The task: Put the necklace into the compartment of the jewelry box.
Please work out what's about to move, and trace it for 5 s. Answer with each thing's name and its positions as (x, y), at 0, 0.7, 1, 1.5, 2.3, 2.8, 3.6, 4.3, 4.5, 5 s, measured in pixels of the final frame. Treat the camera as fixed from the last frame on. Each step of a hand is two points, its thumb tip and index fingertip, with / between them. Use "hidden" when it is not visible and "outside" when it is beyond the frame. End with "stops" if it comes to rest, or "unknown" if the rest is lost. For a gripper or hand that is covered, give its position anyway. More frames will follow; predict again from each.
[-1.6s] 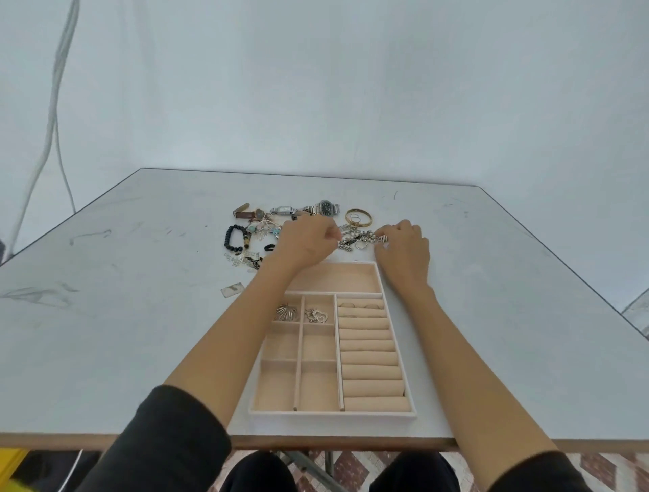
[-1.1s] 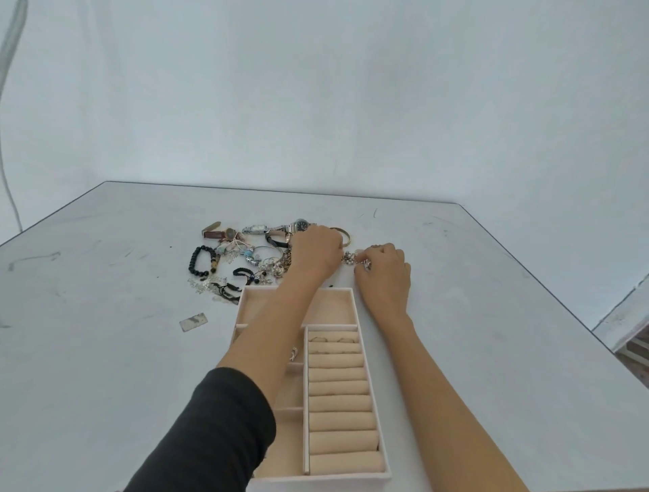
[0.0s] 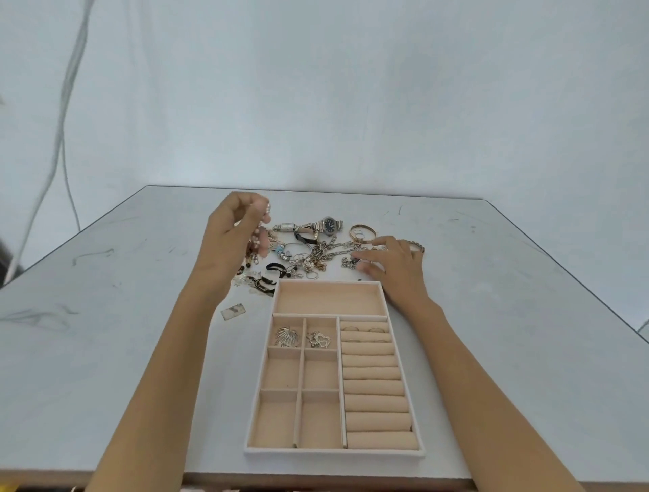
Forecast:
silver chain necklace: (353, 262) (363, 248) (366, 240) (369, 249) (323, 263) (317, 270) (312, 333) (312, 335) (315, 337) (317, 339)
beaded necklace with black charm: (258, 231) (268, 247) (265, 250) (258, 252) (268, 284) stops
left hand: (263, 201)/(267, 208) (266, 228)/(274, 232) (265, 227)/(273, 229) (256, 226)/(266, 226) (271, 253)/(284, 260) (270, 254)/(284, 259) stops
right hand: (357, 261)/(352, 252) (364, 230)/(358, 242) (378, 203)/(375, 211) (400, 164)/(396, 173) (348, 174)/(344, 184) (340, 183)/(337, 194) (306, 266)/(308, 275) (298, 312)/(301, 295) (308, 322)/(306, 308) (312, 328)/(304, 323)

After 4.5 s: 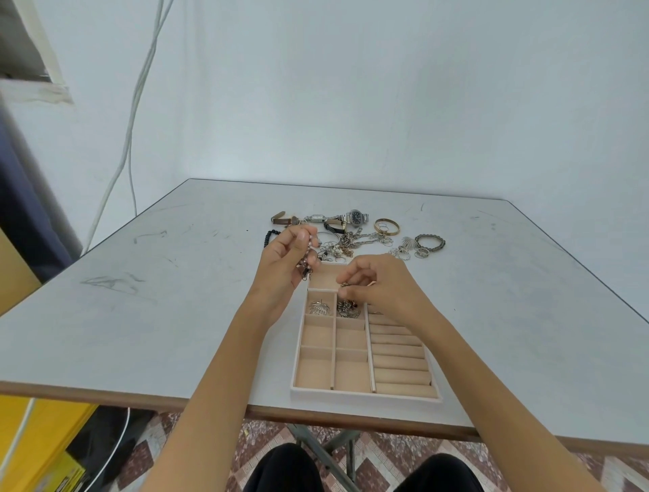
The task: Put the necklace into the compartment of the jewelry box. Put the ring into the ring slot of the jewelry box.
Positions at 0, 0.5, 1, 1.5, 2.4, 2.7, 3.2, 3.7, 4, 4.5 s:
beaded necklace with black charm: (305, 259) (308, 260) (310, 258) (322, 275) (323, 301) (321, 306) stops
left hand: (308, 232)/(319, 234) (311, 234)/(321, 235) (311, 234)/(323, 235) (326, 244)/(336, 246) (333, 281)/(334, 285) (331, 291)/(330, 290) (332, 294)/(333, 281) (331, 300)/(332, 282) (337, 292)/(332, 279) (314, 263)/(320, 258)
right hand: (340, 294)/(339, 283) (343, 300)/(336, 296) (397, 269)/(389, 248) (424, 304)/(429, 281) (423, 305)/(428, 282) (423, 305)/(428, 281) (423, 305)/(428, 281) (422, 305)/(427, 282) (421, 303)/(427, 281) (397, 261)/(395, 254)

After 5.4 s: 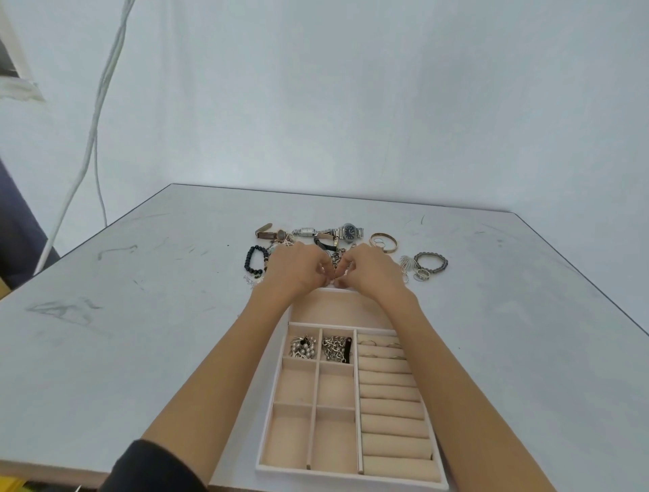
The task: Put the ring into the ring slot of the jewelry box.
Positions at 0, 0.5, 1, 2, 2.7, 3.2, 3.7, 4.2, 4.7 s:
thin metal ring: (328, 279) (328, 278) (320, 275) (344, 282) (367, 346) (367, 348) (367, 350) (368, 353) (373, 362)
thin metal ring: (336, 280) (336, 279) (329, 276) (360, 262) (396, 366) (396, 371) (397, 370) stops
left hand: (324, 272)/(333, 272) (327, 274)/(328, 269) (320, 275)/(323, 269) (337, 279)/(340, 275) (368, 341)/(367, 335) (368, 345)/(367, 340) (368, 348)/(365, 341) (370, 351)/(370, 346) (381, 364)/(379, 354)
right hand: (338, 283)/(335, 275) (337, 284)/(336, 275) (331, 281)/(328, 273) (362, 267)/(365, 260) (393, 363)/(398, 357) (396, 373)/(400, 370) (395, 362)/(404, 363) (400, 356)/(404, 357) (427, 355)/(421, 326)

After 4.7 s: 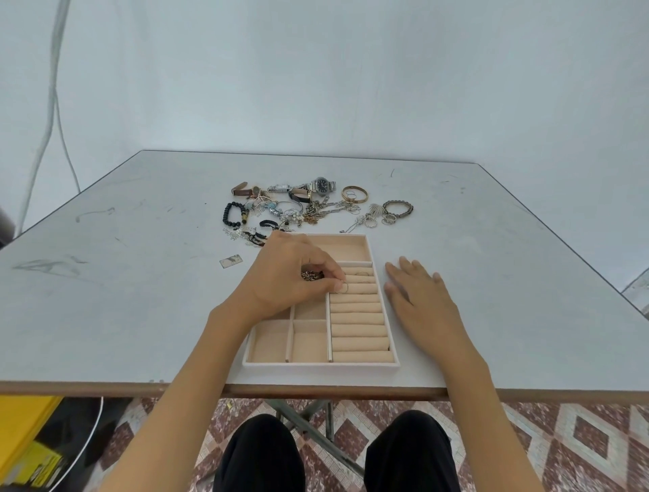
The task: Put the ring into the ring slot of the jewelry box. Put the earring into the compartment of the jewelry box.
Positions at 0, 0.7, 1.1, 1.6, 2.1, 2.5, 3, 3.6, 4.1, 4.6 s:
long dangling earring: (352, 226) (352, 226) (352, 226) (352, 226) (352, 226) (344, 228) (329, 200) (315, 215) (307, 208) (288, 177)
large hoop ring with beads: (370, 222) (370, 222) (370, 222) (370, 222) (370, 222) (370, 222) (370, 222) (370, 222) (370, 220) (362, 209)
left hand: (348, 284)/(346, 277) (350, 279)/(348, 278) (351, 286)/(347, 279) (333, 261)/(330, 264) (295, 221)/(295, 231) (287, 221)/(287, 231) (327, 204)/(323, 187) (318, 200)/(327, 207) (312, 192)/(319, 193) (284, 140)/(298, 157)
right hand: (390, 280)/(387, 259) (390, 280)/(387, 257) (390, 281)/(387, 258) (390, 280)/(387, 257) (381, 234)/(374, 229) (342, 231)/(338, 229) (334, 182)/(332, 186) (369, 195)/(364, 191) (370, 224)/(372, 215) (364, 212)/(368, 207)

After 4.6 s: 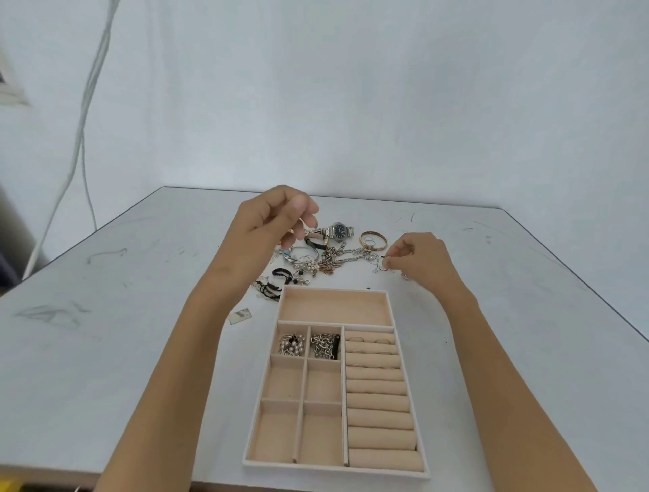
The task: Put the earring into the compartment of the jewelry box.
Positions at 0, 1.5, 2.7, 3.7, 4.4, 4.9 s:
long dangling earring: (304, 238) (276, 376) (278, 388) stops
large hoop ring with beads: (382, 264) (395, 306) (390, 310) (389, 310) (321, 378) (319, 386)
left hand: (302, 199)/(316, 216) (290, 319)/(304, 351) (292, 368)/(300, 370) (253, 340)/(266, 327) (251, 369)/(256, 313) (251, 366)/(255, 313)
right hand: (383, 265)/(388, 260) (392, 302)/(401, 298) (387, 306)/(397, 302) (386, 307)/(395, 302) (317, 374)/(326, 368) (316, 366)/(317, 363)

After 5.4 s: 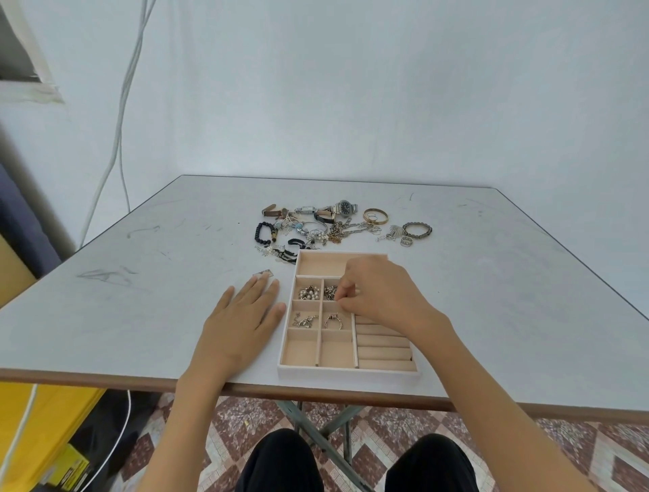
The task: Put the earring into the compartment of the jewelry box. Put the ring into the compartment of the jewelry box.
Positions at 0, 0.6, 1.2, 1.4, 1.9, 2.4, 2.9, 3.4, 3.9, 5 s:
silver wing-shaped earring: (394, 230) (394, 230) (394, 230) (394, 230) (394, 230) (382, 218) (366, 203) (290, 248) (291, 257) (288, 256)
chunky metal ring: (406, 240) (406, 240) (406, 240) (410, 237) (413, 234) (415, 232) (415, 234) (411, 236) (341, 267) (326, 315)
left hand: (280, 304)/(277, 271) (281, 305)/(277, 272) (281, 295)/(279, 277) (289, 247)/(296, 245) (376, 222)/(382, 220) (394, 223)/(393, 221) (367, 201)/(366, 199) (287, 246)/(285, 239) (291, 253)/(290, 246) (288, 254)/(287, 248)
right hand: (340, 295)/(332, 299) (338, 292)/(332, 286) (414, 245)/(404, 232) (412, 242)/(407, 244) (412, 241)/(410, 241) (413, 240)/(410, 241) (415, 239)/(412, 240) (416, 240)/(411, 239) (350, 273)/(348, 273) (335, 307)/(330, 313)

